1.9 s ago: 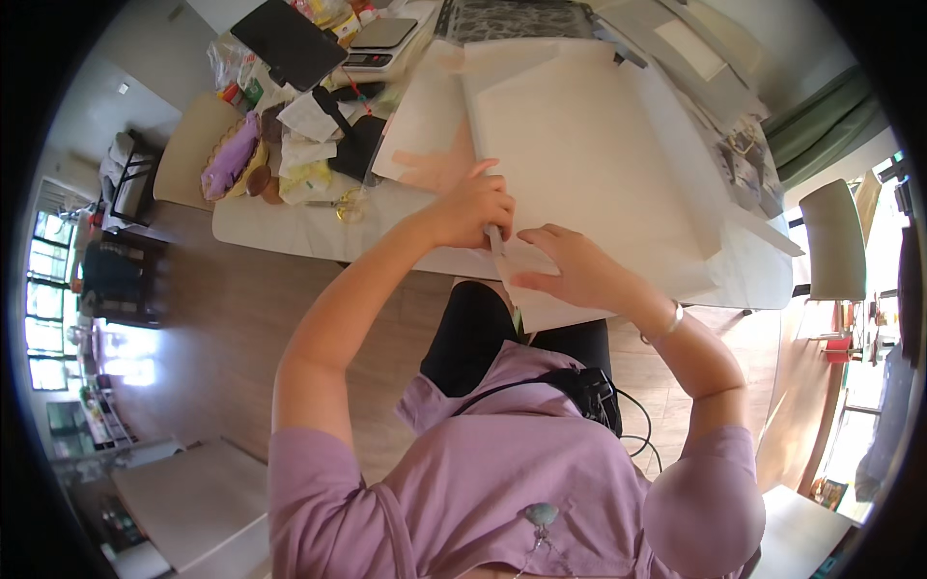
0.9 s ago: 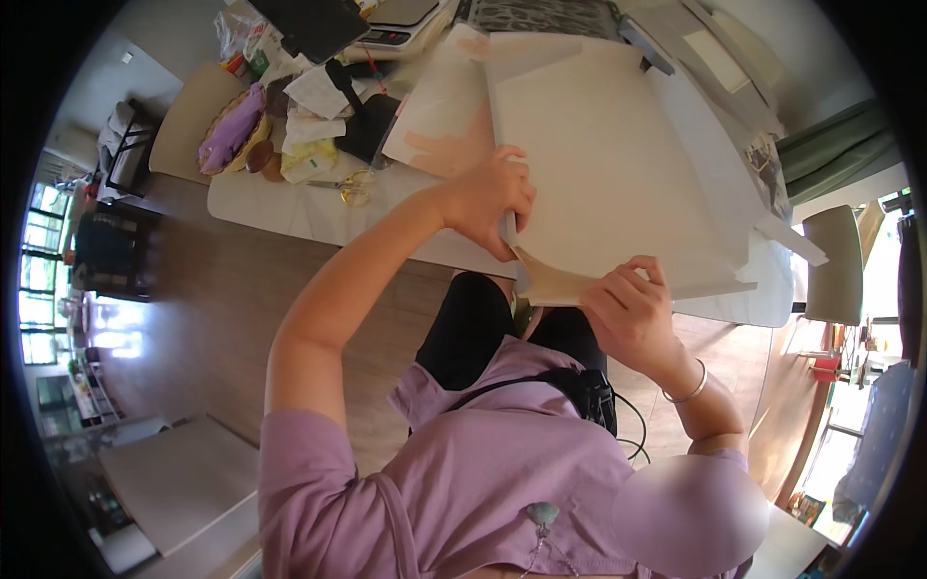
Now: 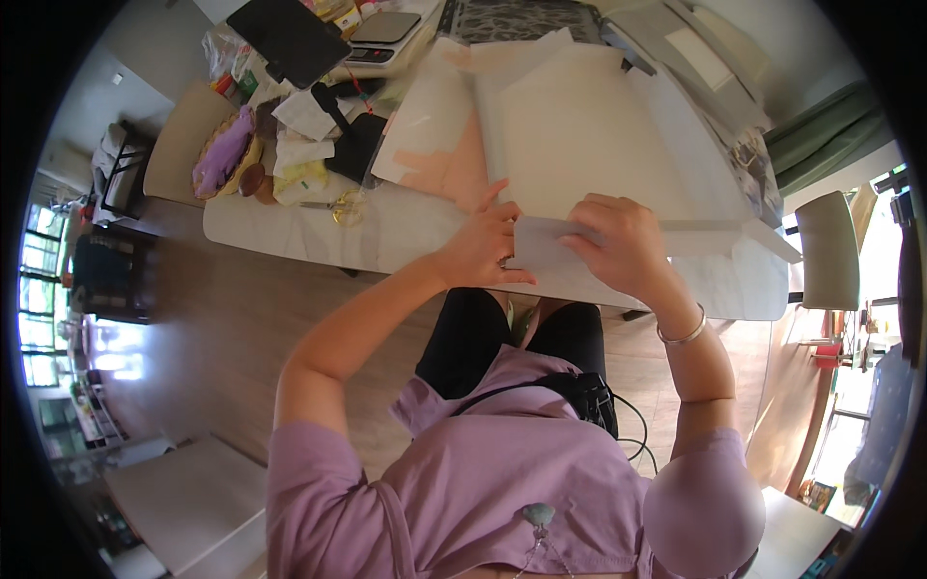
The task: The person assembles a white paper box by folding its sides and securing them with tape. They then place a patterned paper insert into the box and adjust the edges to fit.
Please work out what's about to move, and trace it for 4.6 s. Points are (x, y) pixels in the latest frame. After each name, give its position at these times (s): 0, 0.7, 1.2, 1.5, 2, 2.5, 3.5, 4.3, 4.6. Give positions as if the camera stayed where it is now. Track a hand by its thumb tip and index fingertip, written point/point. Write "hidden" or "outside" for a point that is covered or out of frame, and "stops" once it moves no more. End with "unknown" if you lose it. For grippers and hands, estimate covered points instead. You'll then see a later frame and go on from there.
large white paper box with fold-up sides: (601, 145) (603, 147) (610, 198) (622, 162) (621, 147) (614, 148) (588, 148) (578, 181) (588, 210)
left hand: (534, 289)/(517, 257) (540, 275)/(535, 256) (528, 294)/(531, 285) (530, 297)/(533, 286) (525, 306)/(526, 299) (515, 314)/(515, 299) (512, 317)/(518, 299) (488, 323)/(481, 307) (451, 310)/(446, 305)
right hand: (569, 240)/(580, 226) (569, 255)/(582, 243) (521, 137)/(528, 148) (493, 118)/(492, 123) (498, 125)/(495, 127) (493, 132)/(490, 139) (469, 176)/(482, 181) (637, 353)/(618, 291) (756, 382)/(754, 375)

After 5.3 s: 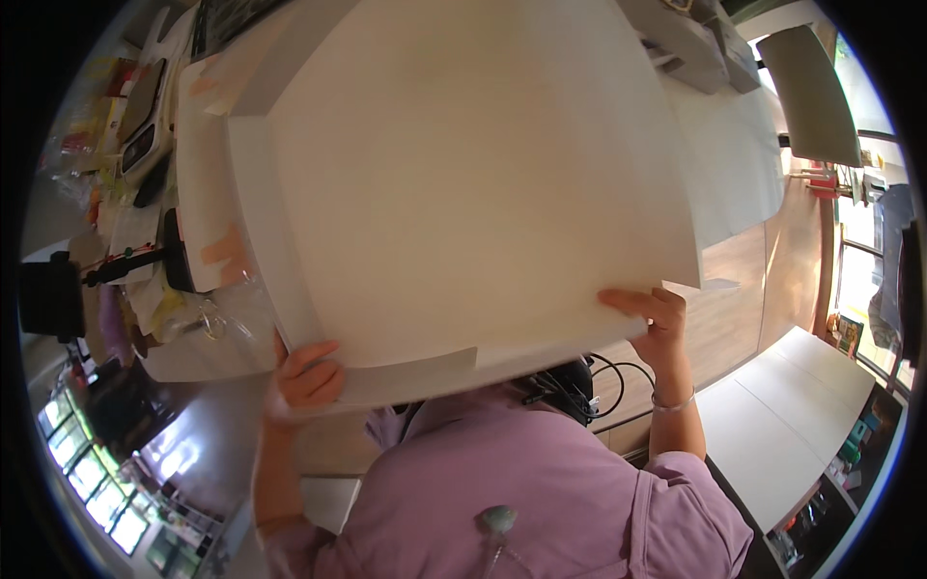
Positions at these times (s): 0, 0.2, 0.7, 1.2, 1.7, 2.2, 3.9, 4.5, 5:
large white paper box with fold-up sides: (466, 188) (459, 173) (434, 161) (383, 152) (405, 140) (411, 134) (413, 148) (435, 125) (436, 136)
left hand: (334, 379)/(335, 377) (360, 398)/(340, 364) (363, 372)/(344, 343) (381, 354)/(354, 320) (395, 347)/(363, 311) (400, 346)/(347, 324) (407, 357)/(379, 339) (411, 336)/(410, 323) (399, 335)/(399, 341)
right hand: (609, 310)/(606, 294) (606, 297)/(609, 294) (641, 306)/(666, 288) (370, 333)/(374, 321) (359, 292)/(398, 292) (365, 299)/(400, 301) (391, 298)/(422, 284) (447, 282)/(480, 259) (533, 308)/(522, 276)

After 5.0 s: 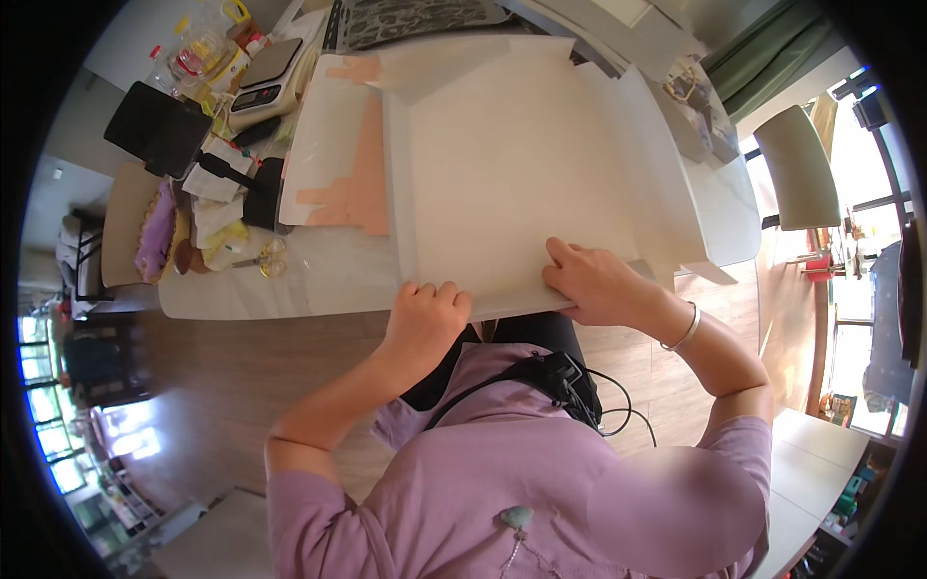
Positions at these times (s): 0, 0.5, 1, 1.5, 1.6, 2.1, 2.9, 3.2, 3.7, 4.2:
large white paper box with fold-up sides: (514, 162) (512, 162) (513, 165) (528, 167) (530, 166) (530, 169) (535, 177) (531, 173) (525, 167) (517, 164)
left hand: (447, 313)/(448, 315) (437, 309)/(432, 298) (488, 297)/(482, 284) (501, 298)/(500, 287) (500, 296)/(498, 286) (473, 303)/(485, 286) (459, 313)/(475, 296) (473, 302)/(479, 298) (476, 302)/(485, 293) (479, 298)/(487, 283)
right hand: (561, 308)/(556, 278) (596, 283)/(589, 273) (590, 288)/(582, 279) (601, 275)/(635, 290) (603, 275)/(629, 287) (652, 325)/(659, 322) (631, 312)/(641, 297) (619, 295)/(635, 281) (616, 295)/(625, 282) (703, 314)/(700, 317)

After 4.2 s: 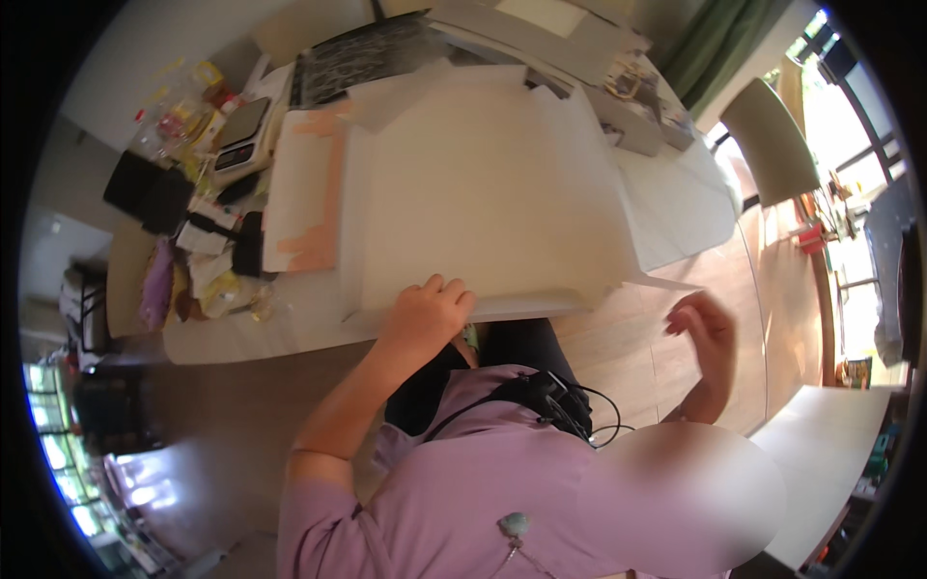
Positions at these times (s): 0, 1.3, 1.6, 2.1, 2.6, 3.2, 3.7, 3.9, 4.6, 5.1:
large white paper box with fold-up sides: (471, 191) (477, 209) (488, 202) (479, 197) (478, 198) (483, 210) (472, 216) stops
left hand: (452, 321)/(455, 306) (562, 92)/(543, 69) (525, 71)/(525, 76) (552, 109)/(528, 123) (555, 132)/(552, 142) (553, 147)/(550, 148) (544, 153)/(524, 132) (544, 152)/(525, 135) (567, 218)/(569, 217) (559, 212)/(555, 209)
right hand: (673, 305)/(671, 310) (595, 223)/(607, 222) (602, 232)/(614, 245) (597, 233)/(598, 240) (592, 245)/(589, 245) (601, 309)/(606, 308) (625, 260)/(625, 268) (584, 235)/(589, 233) (570, 236)/(563, 218) (573, 229)/(575, 212)

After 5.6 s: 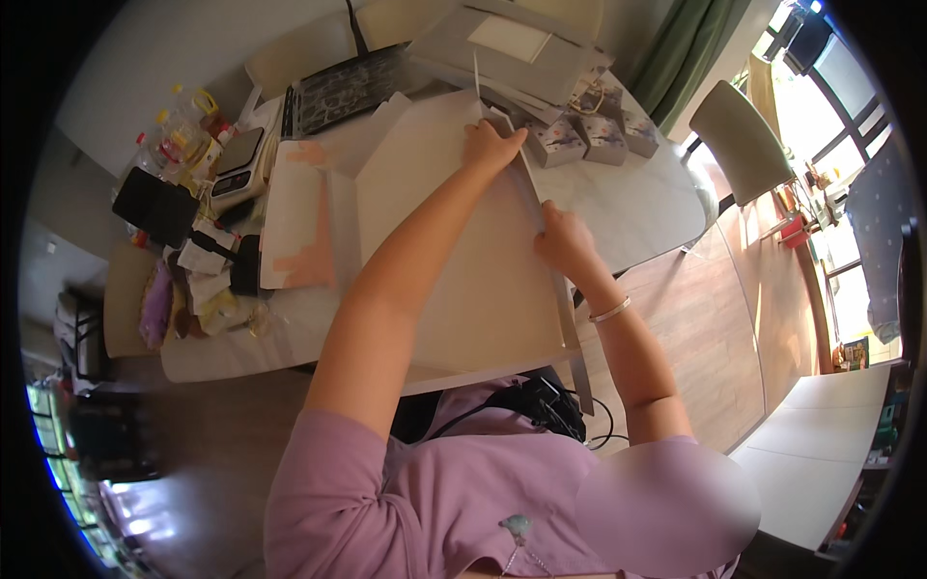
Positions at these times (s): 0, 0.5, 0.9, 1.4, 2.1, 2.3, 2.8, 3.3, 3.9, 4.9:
large white paper box with fold-up sides: (458, 234) (456, 231) (457, 234) (453, 240) (457, 242) (455, 244) (453, 242) (457, 238) (445, 233) (432, 232)
left hand: (526, 128)/(487, 129) (493, 87)/(478, 100) (434, 121)/(422, 114) (530, 255)/(532, 250) (540, 194)/(525, 197) (539, 192)/(523, 198) (541, 192)/(523, 200) (547, 192)/(525, 202) (517, 290)/(533, 256) (443, 348)/(444, 344)
right hand: (548, 236)/(548, 219) (548, 239)/(552, 228) (549, 239)/(552, 225) (541, 235)/(550, 214) (607, 320)/(579, 306) (611, 368)/(589, 356) (618, 359)/(612, 353) (615, 334)/(618, 330) (568, 307)/(570, 297) (524, 313)/(517, 310)

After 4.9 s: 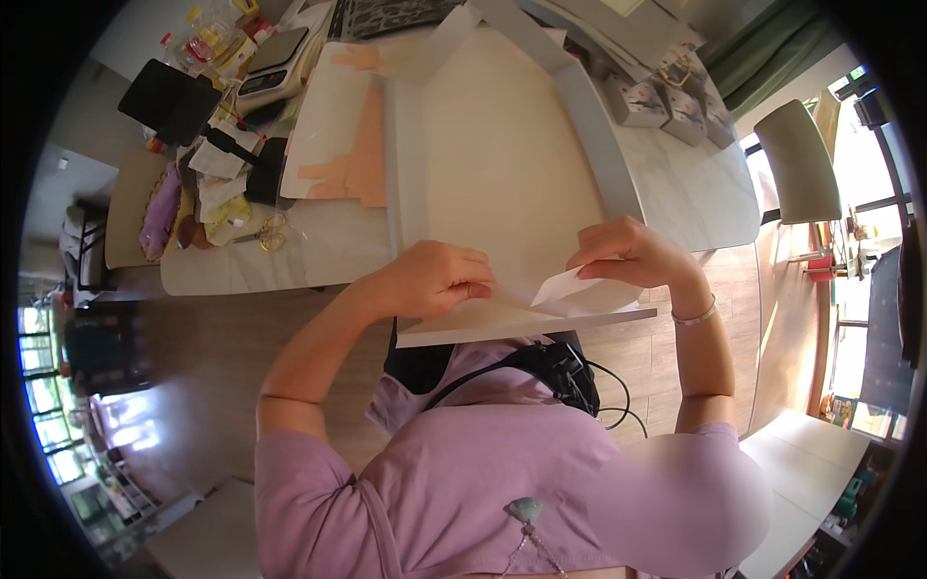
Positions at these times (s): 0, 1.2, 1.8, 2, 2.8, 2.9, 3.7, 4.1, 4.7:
left hand: (481, 294)/(483, 289) (511, 282)/(511, 279) (505, 281)/(503, 279) (504, 280)/(501, 279) (505, 274)/(504, 269) (505, 279)/(506, 271) (503, 290)/(518, 281) (502, 279)/(509, 272) (513, 285)/(513, 280)
right hand: (582, 275)/(574, 269) (569, 272)/(557, 274) (547, 273)/(550, 269) (548, 275)/(549, 270) (550, 261)/(535, 255) (552, 258)/(533, 252) (552, 271)/(536, 274) (548, 274)/(539, 274) (546, 280)/(540, 280)

